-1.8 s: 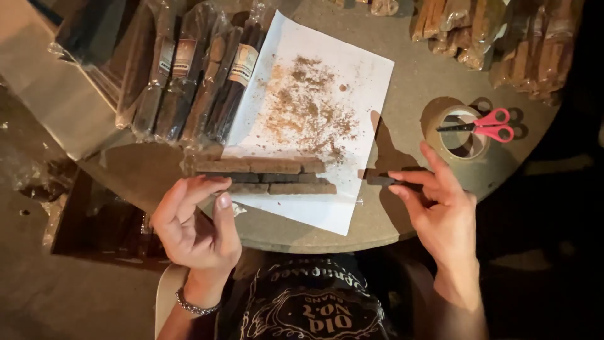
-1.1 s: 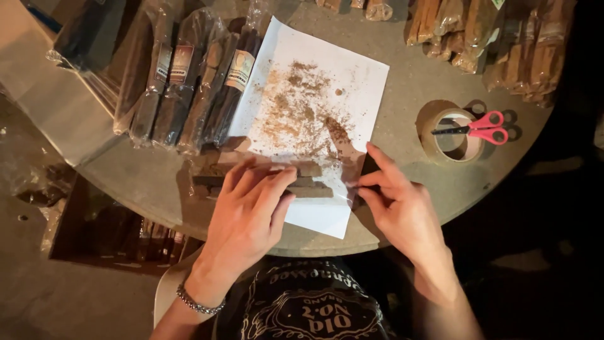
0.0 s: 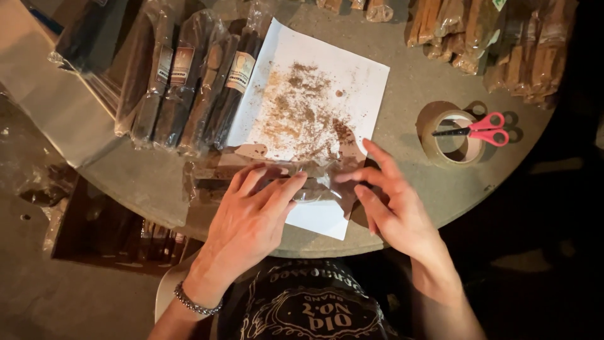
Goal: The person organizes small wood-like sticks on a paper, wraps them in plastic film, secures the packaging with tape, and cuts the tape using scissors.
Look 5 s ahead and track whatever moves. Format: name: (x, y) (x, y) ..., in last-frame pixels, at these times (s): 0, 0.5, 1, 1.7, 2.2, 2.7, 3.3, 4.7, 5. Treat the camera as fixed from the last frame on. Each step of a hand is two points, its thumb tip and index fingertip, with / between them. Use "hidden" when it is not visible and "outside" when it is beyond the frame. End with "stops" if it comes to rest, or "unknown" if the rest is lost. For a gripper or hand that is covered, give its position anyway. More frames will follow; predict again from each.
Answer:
short black stick piece: hidden hidden hidden (349, 185) (368, 182) (368, 180) (327, 184) (313, 181) (311, 182)
small dark brown stick stub: hidden hidden hidden hidden (399, 166) (395, 161) (391, 156) stops
left hand: (293, 200)/(299, 175) (294, 202)/(305, 173) (272, 200)/(311, 171) (268, 206)/(314, 173) (295, 204)/(289, 174) (256, 190)/(221, 160) (297, 199)/(284, 161) (304, 204)/(293, 148) (183, 193)/(148, 158)
right hand: (358, 189)/(340, 182) (354, 198)/(371, 143) (365, 187)/(365, 138) (353, 195)/(362, 147) (402, 177)/(421, 134) (378, 189)/(394, 146) (347, 193)/(358, 146) (333, 211)/(331, 191) (333, 209)/(330, 194)

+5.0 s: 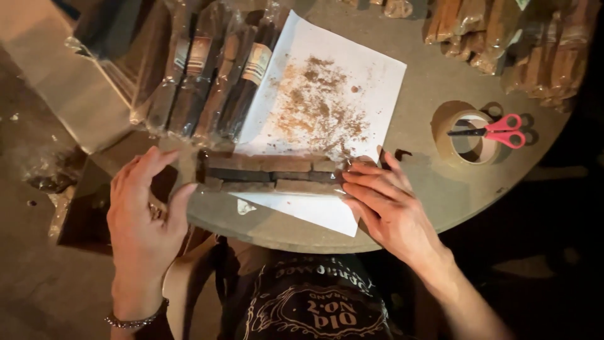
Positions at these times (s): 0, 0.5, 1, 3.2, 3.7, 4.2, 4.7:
left hand: (194, 184)/(161, 147) (205, 175)/(183, 139) (242, 194)/(232, 144) (59, 180)/(40, 172) (176, 224)/(192, 223) (348, 239)/(366, 219) (281, 207)/(274, 194)
right hand: (343, 205)/(340, 189) (349, 209)/(348, 188) (347, 191)/(341, 177) unknown

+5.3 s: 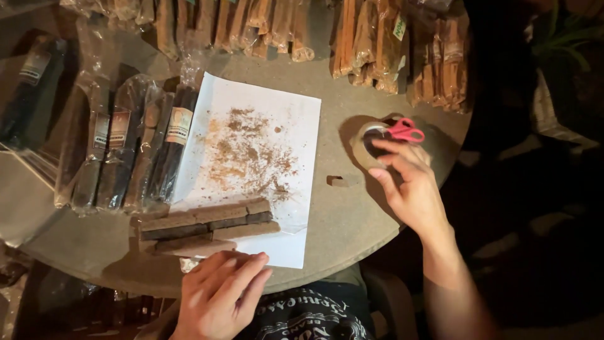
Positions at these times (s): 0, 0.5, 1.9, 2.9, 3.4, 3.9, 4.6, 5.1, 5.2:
roll of clear tape: (376, 146) (336, 228) (298, 277) (311, 296) (275, 269) (264, 275) (277, 283) (279, 294) (273, 286)
left hand: (267, 271)/(264, 255) (295, 264)/(279, 226) (272, 290)/(270, 273) (258, 304)/(269, 257) (292, 305)/(282, 296) (295, 302)/(280, 293) (296, 313)/(290, 305) (305, 326)/(300, 319) (300, 313)/(295, 308)
right hand: (371, 169)/(376, 167) (380, 237)/(360, 247) (312, 315)/(313, 288) (357, 294)/(338, 293) (308, 300)/(310, 255) (298, 258)/(299, 254) (308, 264)/(310, 260) (327, 281)/(322, 279) (336, 282)/(327, 277)

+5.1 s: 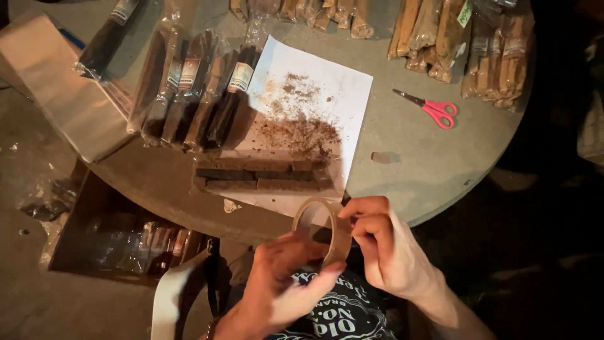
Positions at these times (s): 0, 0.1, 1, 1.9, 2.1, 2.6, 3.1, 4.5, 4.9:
roll of clear tape: (322, 233) (317, 225) (333, 249) (327, 205) (332, 206) (320, 264) (341, 295) (316, 312) (315, 306)
left hand: (341, 266)/(336, 262) (337, 255)/(333, 250) (309, 255)/(311, 240) (324, 198)/(329, 182) (322, 194)/(317, 206) (323, 194)/(316, 205) (330, 237)/(321, 245) (321, 232)/(304, 244) (320, 228)/(306, 241)
right hand: (365, 234)/(360, 232) (375, 234)/(364, 231) (366, 247)/(334, 219) (322, 237)/(338, 161) (327, 237)/(342, 163) (314, 305)/(336, 216) (398, 322)/(327, 267) (438, 122)/(434, 106) (451, 117)/(447, 106)

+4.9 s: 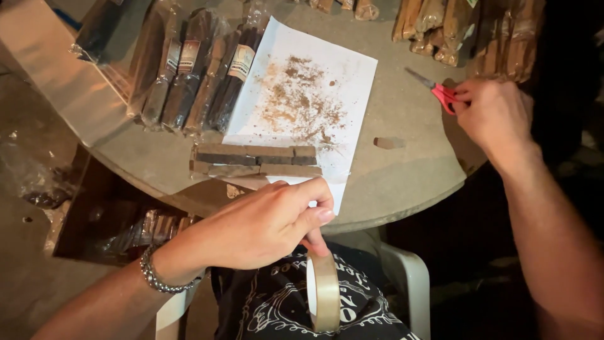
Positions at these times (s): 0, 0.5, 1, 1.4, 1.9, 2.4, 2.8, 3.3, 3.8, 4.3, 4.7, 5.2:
roll of clear tape: (324, 291) (320, 288) (331, 294) (328, 294) (331, 296) (327, 294) (325, 289) (317, 293) (299, 288) (291, 288) (295, 288) (310, 294)
pink-handled scissors: (438, 90) (470, 218) (379, 267) (415, 252) (374, 276) (381, 276) (432, 310) (392, 290) (352, 278) (340, 276) (346, 279) (366, 285)
left hand: (328, 214)/(314, 227) (329, 212)/(315, 225) (342, 220)/(331, 234) (338, 222)/(323, 238) (346, 223)/(333, 232) (338, 221)/(324, 232) (325, 218)/(319, 227) (303, 221)/(298, 229) (155, 201)/(155, 203) (161, 203)/(167, 189) (186, 230)/(164, 175) (308, 282)/(307, 264)
right hand: (459, 104)/(455, 92) (470, 232)/(455, 217) (412, 307)/(393, 280) (442, 297)/(417, 260) (409, 316)/(387, 284) (407, 291)/(396, 295) (402, 311)/(383, 306) (368, 318)/(352, 277) (321, 306)/(324, 258) (314, 307)/(316, 257) (318, 308)/(321, 260) (332, 318)/(336, 261)

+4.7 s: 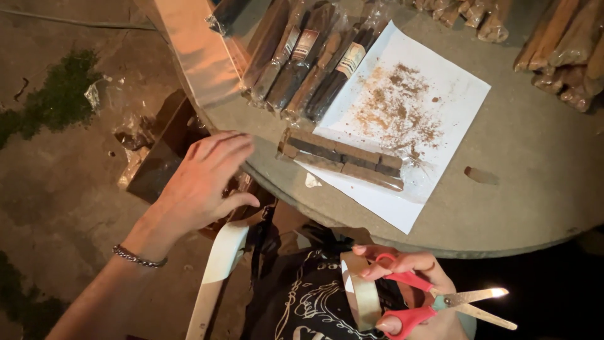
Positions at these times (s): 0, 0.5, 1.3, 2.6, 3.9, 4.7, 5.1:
roll of clear tape: (361, 291) (374, 302) (385, 301) (408, 317) (386, 300) (371, 291) (369, 289)
pink-handled scissors: (437, 301) (446, 315) (438, 290) (447, 291) (470, 301) (438, 290) (440, 295)
left hand: (260, 203)/(252, 146) (380, 290)/(378, 271) (393, 277)/(386, 280) (425, 239)/(408, 253) (387, 226)/(380, 235) (267, 175)/(270, 178) (284, 225)/(279, 169)
right hand: (381, 318)/(393, 272) (391, 333)/(404, 277) (394, 322)/(407, 252) (481, 336)/(461, 311) outside/(415, 267) (388, 317)/(394, 256) (387, 318)/(394, 258)

